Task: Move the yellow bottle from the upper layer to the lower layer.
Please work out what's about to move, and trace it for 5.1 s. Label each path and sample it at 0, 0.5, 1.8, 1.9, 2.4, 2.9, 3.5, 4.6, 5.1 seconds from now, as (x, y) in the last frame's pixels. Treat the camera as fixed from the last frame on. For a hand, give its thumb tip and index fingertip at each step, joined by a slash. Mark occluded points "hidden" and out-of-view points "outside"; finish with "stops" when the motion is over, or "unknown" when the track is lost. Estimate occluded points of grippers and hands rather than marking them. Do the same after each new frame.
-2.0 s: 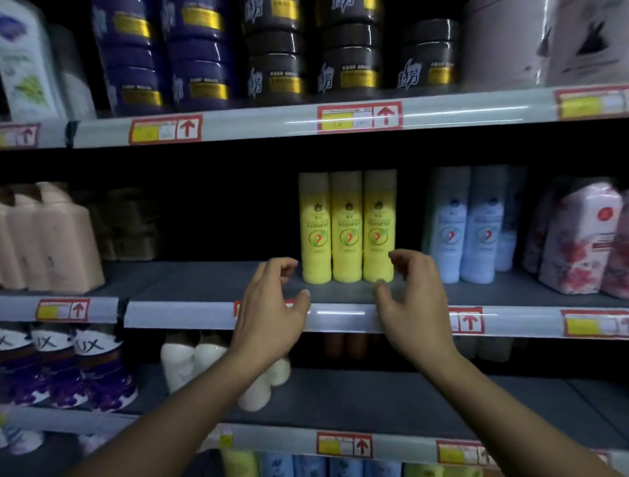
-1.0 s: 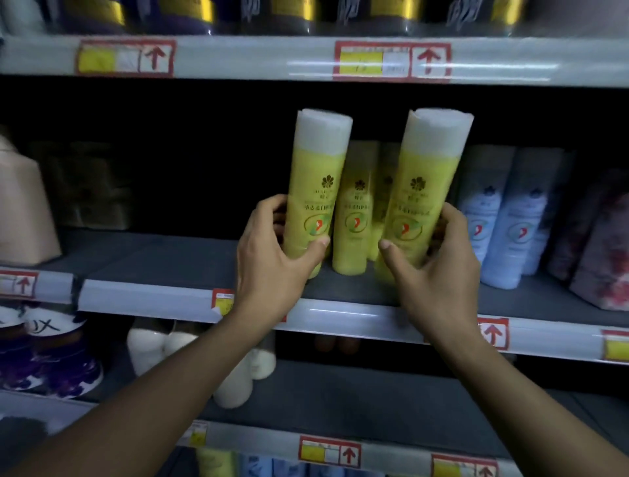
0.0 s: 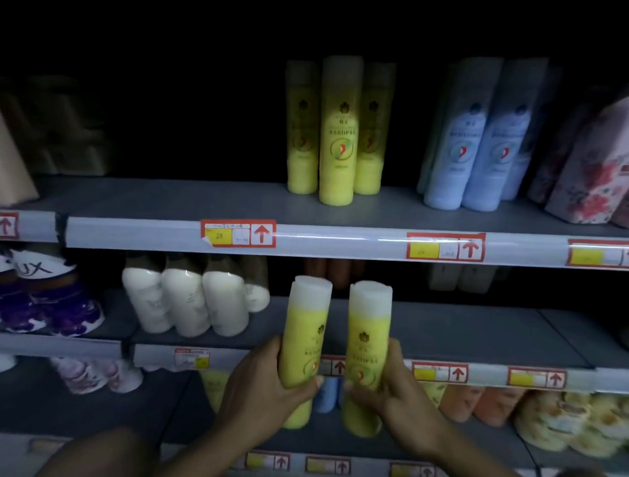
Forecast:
yellow bottle with white cap: (304, 349) (313, 281) (295, 274) stops
yellow bottle with white cap: (367, 354) (348, 289) (329, 277) (330, 278) (332, 284) stops
yellow bottle with white cap: (340, 131) (340, 131) (340, 131) (340, 131) (340, 131) (340, 131) (340, 131) (341, 137) (350, 139)
yellow bottle with white cap: (374, 128) (374, 128) (374, 128) (374, 128) (374, 128) (374, 128) (374, 128) (393, 139) (419, 143)
left hand: (323, 380)/(300, 352) (333, 294)/(310, 293) (315, 295)/(299, 301) (315, 295)/(300, 302) (306, 308)/(288, 287) (278, 301)/(280, 279) (338, 171)/(314, 141) (355, 173)/(326, 144) (367, 198)/(331, 141)
right hand: (344, 380)/(361, 349) (336, 298)/(344, 297) (327, 297)/(337, 297) (327, 297)/(338, 298) (331, 309)/(351, 298) (351, 303)/(349, 278) (373, 175)/(394, 149) (365, 169)/(396, 152) (385, 196)/(417, 161)

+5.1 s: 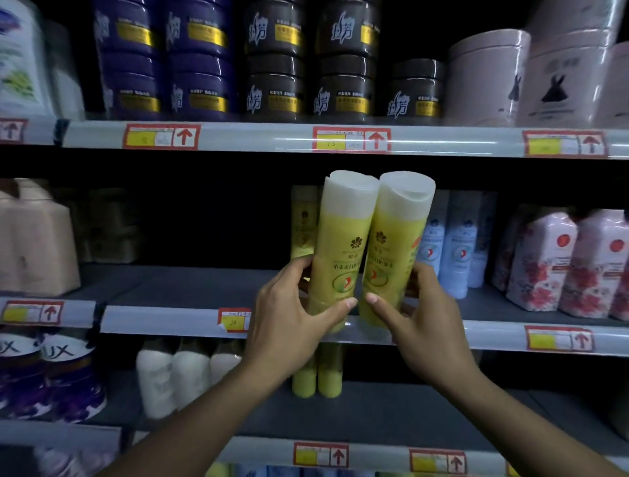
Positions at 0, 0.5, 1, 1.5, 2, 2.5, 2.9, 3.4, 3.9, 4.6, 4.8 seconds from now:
yellow bottle with white cap: (341, 251) (317, 354) (300, 411) (302, 374) (308, 366) (307, 364) (305, 364) (302, 366) (302, 373) stops
yellow bottle with white cap: (395, 248) (387, 359) (381, 403) (367, 373) (359, 364) (360, 362) (359, 362) (358, 365) (355, 372) (349, 367) (349, 367)
left hand: (354, 300)/(327, 258) (332, 406)/(311, 365) (308, 459)/(294, 425) (316, 396)/(299, 378) (321, 395)/(303, 379) (318, 396)/(299, 378) (317, 398)/(299, 379) (312, 398)/(297, 380) (319, 394)/(292, 378) (278, 339)/(279, 335) (288, 276)/(285, 261)
right hand: (368, 297)/(391, 270) (372, 412)/(389, 373) (377, 447)/(390, 418) (357, 390)/(376, 380) (349, 379)/(364, 390) (352, 379)/(358, 378) (352, 378)/(358, 380) (352, 380)/(358, 382) (349, 389)/(366, 382) (335, 310)/(338, 287) (339, 272)/(350, 254)

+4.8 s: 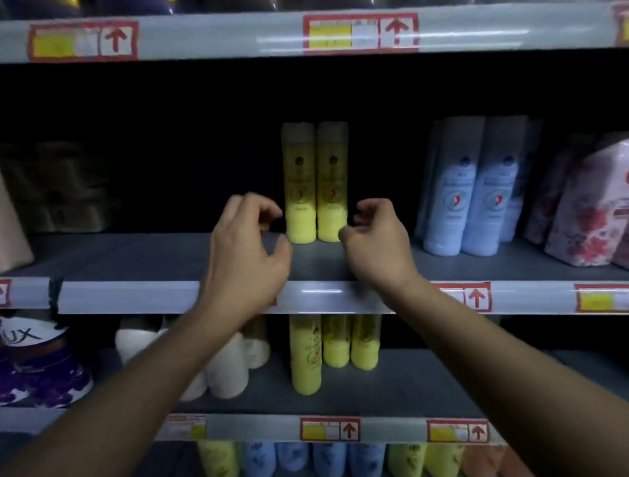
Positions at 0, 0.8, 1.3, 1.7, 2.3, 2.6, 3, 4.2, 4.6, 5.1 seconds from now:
yellow bottle with white cap: (300, 183) (298, 184) (295, 171) (326, 234) (360, 404) (347, 370) (339, 354) (329, 337) stops
yellow bottle with white cap: (332, 182) (334, 183) (348, 169) (400, 237) (406, 384) (392, 366) (376, 351) (361, 341) stops
left hand: (281, 236)/(276, 217) (314, 217)/(286, 203) (316, 224)/(281, 192) (342, 309)/(306, 259) (369, 460)/(336, 419) (361, 419)/(334, 393) (355, 382)/(328, 365) (339, 371)/(332, 378) (338, 379)/(334, 382) (336, 382)/(333, 385)
right hand: (345, 230)/(357, 206) (316, 224)/(343, 211) (322, 231)/(352, 205) (362, 315)/(382, 275) (378, 445)/(404, 413) (369, 417)/(389, 384) (358, 389)/(377, 360) (346, 373)/(371, 356) (343, 379)/(372, 349) (344, 374)/(365, 347)

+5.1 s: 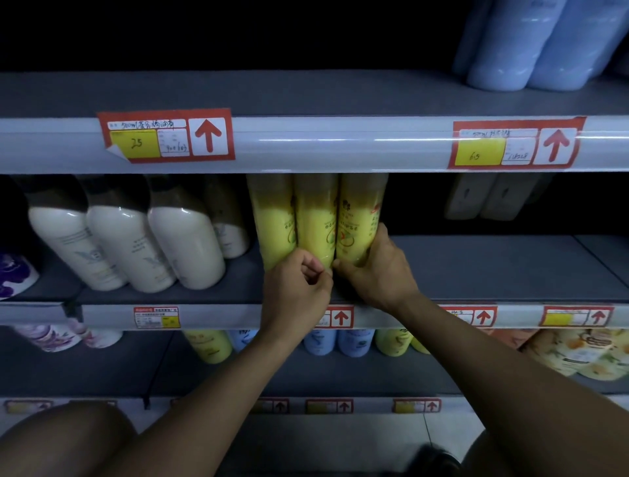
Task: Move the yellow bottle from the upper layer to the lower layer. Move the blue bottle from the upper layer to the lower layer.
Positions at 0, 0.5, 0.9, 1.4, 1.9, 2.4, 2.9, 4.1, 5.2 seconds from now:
yellow bottle with white cap: (316, 218) (331, 236) stops
yellow bottle with white cap: (359, 221) (367, 231) stops
blue bottle with white cap: (513, 41) (513, 41) (513, 41) (513, 41) outside outside outside (492, 261) (440, 216)
blue bottle with white cap: (576, 42) (576, 42) (576, 42) (576, 42) outside outside outside (543, 256) (476, 215)
left hand: (327, 270)/(324, 273) (341, 284)/(338, 289) (379, 277)/(384, 281) (578, 157)/(586, 163) (540, 24)/outside outside outside (500, 297)/(490, 268) (454, 224)/(430, 218)
right hand: (337, 262)/(364, 233) (370, 282)/(391, 243) (408, 273)/(407, 266) (617, 177)/(608, 175) (597, 30)/outside (575, 6)/outside outside (525, 304)/(526, 261) (469, 236)/(482, 213)

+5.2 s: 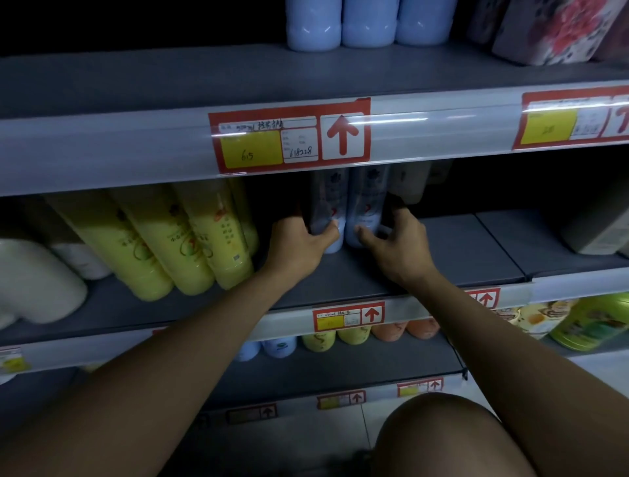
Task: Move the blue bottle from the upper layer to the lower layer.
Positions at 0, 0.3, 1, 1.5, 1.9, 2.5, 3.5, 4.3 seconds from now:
blue bottle with white cap: (328, 208) (328, 208) (328, 213) (318, 220) stops
blue bottle with white cap: (367, 205) (366, 205) (364, 212) (363, 221) stops
blue bottle with white cap: (314, 24) (314, 24) (314, 24) (314, 24) (314, 24) (314, 24) outside outside
blue bottle with white cap: (370, 22) (370, 22) (370, 22) (370, 22) (370, 22) (370, 22) outside outside
left hand: (337, 218)/(324, 211) (340, 219)/(327, 220) (340, 244)/(310, 236) (325, 249)/(327, 220) (340, 216)/(359, 201) (293, 32)/(287, 1) outside outside
right hand: (359, 228)/(374, 201) (359, 229)/(375, 203) (355, 248)/(378, 231) (389, 247)/(400, 217) (430, 165)/(420, 179) (381, 26)/outside outside outside

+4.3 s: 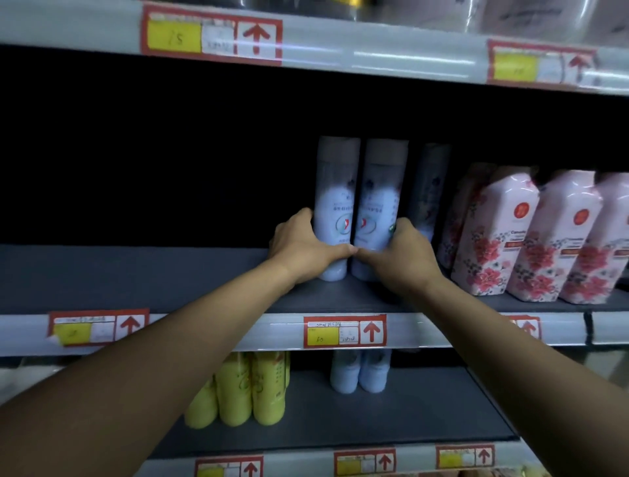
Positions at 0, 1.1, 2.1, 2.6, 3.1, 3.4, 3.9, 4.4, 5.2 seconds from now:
blue bottle with white cap: (335, 208) (370, 253) (365, 397) (353, 377) (345, 360) (345, 359) (345, 358) (344, 358) (332, 365)
blue bottle with white cap: (379, 208) (431, 244) (418, 386) (398, 378) (384, 358) (382, 359) (381, 357) (380, 358) (367, 362)
left hand: (360, 248)/(325, 225) (430, 390)/(363, 295) outside/(357, 417) (379, 424)/(351, 394) (372, 406)/(342, 384) (359, 404)/(334, 377) (363, 404)/(330, 372) (359, 403)/(336, 373) (347, 407)/(321, 374)
right hand: (345, 246)/(382, 236) (415, 375)/(458, 317) outside/(437, 432) (387, 444)/(411, 417) (368, 409)/(388, 385) (371, 408)/(393, 380) (361, 410)/(394, 371) (368, 407)/(367, 376) (360, 415)/(378, 375)

